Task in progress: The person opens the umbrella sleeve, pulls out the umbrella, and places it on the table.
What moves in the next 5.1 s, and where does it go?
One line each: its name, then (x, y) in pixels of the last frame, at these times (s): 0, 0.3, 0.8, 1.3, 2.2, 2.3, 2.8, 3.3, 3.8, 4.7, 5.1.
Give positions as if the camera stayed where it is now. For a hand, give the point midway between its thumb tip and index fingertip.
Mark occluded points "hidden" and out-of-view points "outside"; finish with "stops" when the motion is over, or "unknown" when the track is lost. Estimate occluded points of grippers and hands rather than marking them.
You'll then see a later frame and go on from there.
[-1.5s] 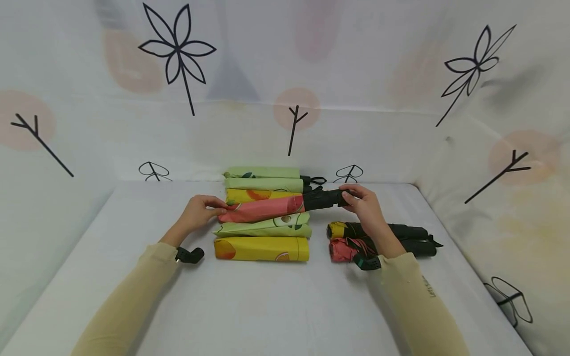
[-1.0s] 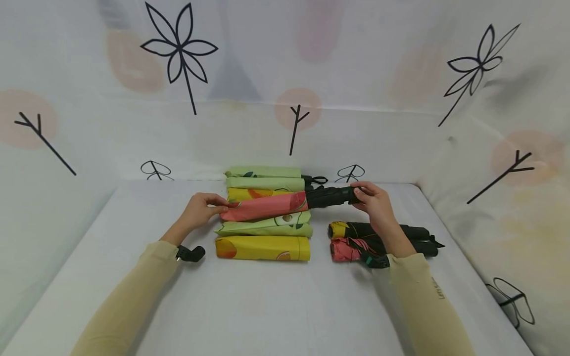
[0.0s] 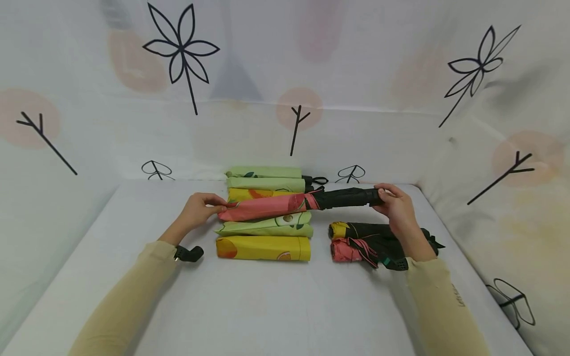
black and pink folded umbrella: (335, 200) (341, 199) (353, 199) (362, 199) (381, 208) (382, 210) (383, 215) stops
left hand: (233, 208) (234, 208) (233, 208) (233, 209) (233, 210) (233, 210) (233, 210) (234, 211) (235, 208) (233, 186) (242, 183)
right hand: (384, 187) (390, 188) (402, 189) (413, 192) (434, 199) (434, 200) (430, 209) (425, 217) (425, 218) (413, 195) (376, 189)

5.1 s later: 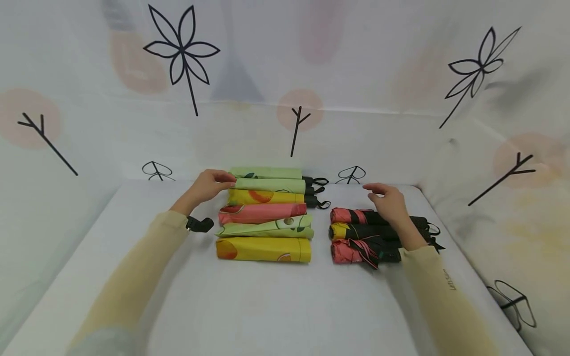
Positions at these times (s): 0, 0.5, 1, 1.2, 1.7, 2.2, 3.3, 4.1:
left hand: (242, 184) (252, 191) (251, 196) (251, 197) (251, 199) (247, 197) stops
right hand: (376, 190) (332, 191) (319, 197) (317, 199) (318, 203) (318, 204) (320, 197) (328, 191)

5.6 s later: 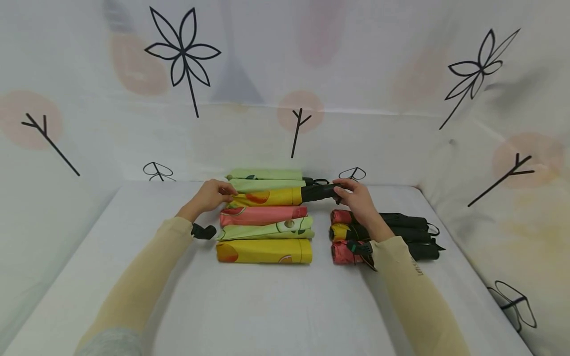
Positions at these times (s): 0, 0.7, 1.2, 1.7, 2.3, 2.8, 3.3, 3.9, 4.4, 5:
black and yellow folded umbrella: (312, 193) (314, 192) (316, 193) (322, 192) (331, 192) (341, 189) (348, 189) (355, 188) (363, 190) (373, 198)
right hand: (343, 185) (357, 181) (365, 181) (373, 180) (383, 181) (392, 180) (400, 180) (407, 180) (416, 181) (425, 187)

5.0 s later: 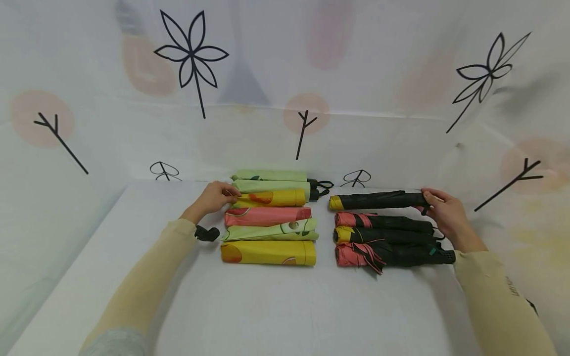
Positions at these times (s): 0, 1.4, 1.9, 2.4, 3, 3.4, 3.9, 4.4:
left hand: (246, 198) (247, 198) (244, 185) (251, 180) (253, 185) stops
right hand: (431, 190) (429, 211) (421, 200) (365, 186) (325, 192) stops

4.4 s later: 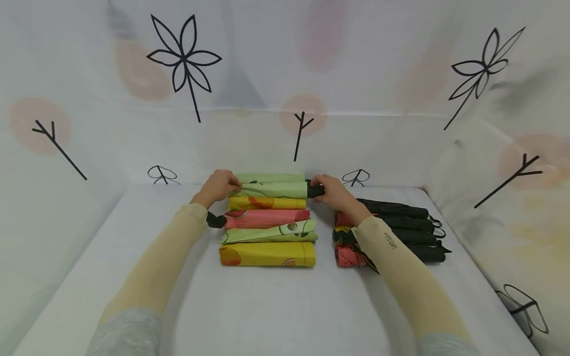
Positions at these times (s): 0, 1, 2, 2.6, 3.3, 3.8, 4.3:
black and yellow folded umbrella: (314, 191) (314, 186) (322, 179) (336, 176) (348, 176) (352, 176) (363, 178)
right hand: (320, 194) (337, 187) (354, 176) (370, 172) (386, 174) (392, 175) (404, 178)

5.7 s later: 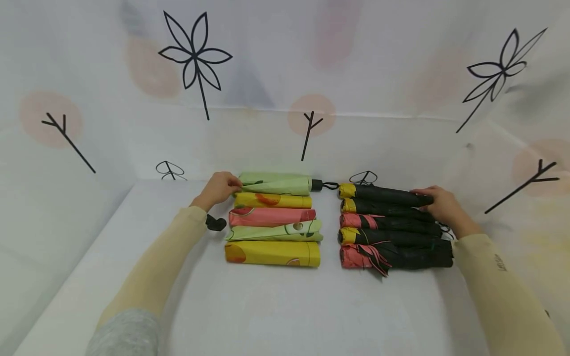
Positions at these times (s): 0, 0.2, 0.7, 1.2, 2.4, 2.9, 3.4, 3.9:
left hand: (249, 189) (249, 189) (251, 188) (252, 176) (260, 178) stops
right hand: (425, 200) (425, 201) (427, 201) (411, 189) (329, 182) (328, 183) stops

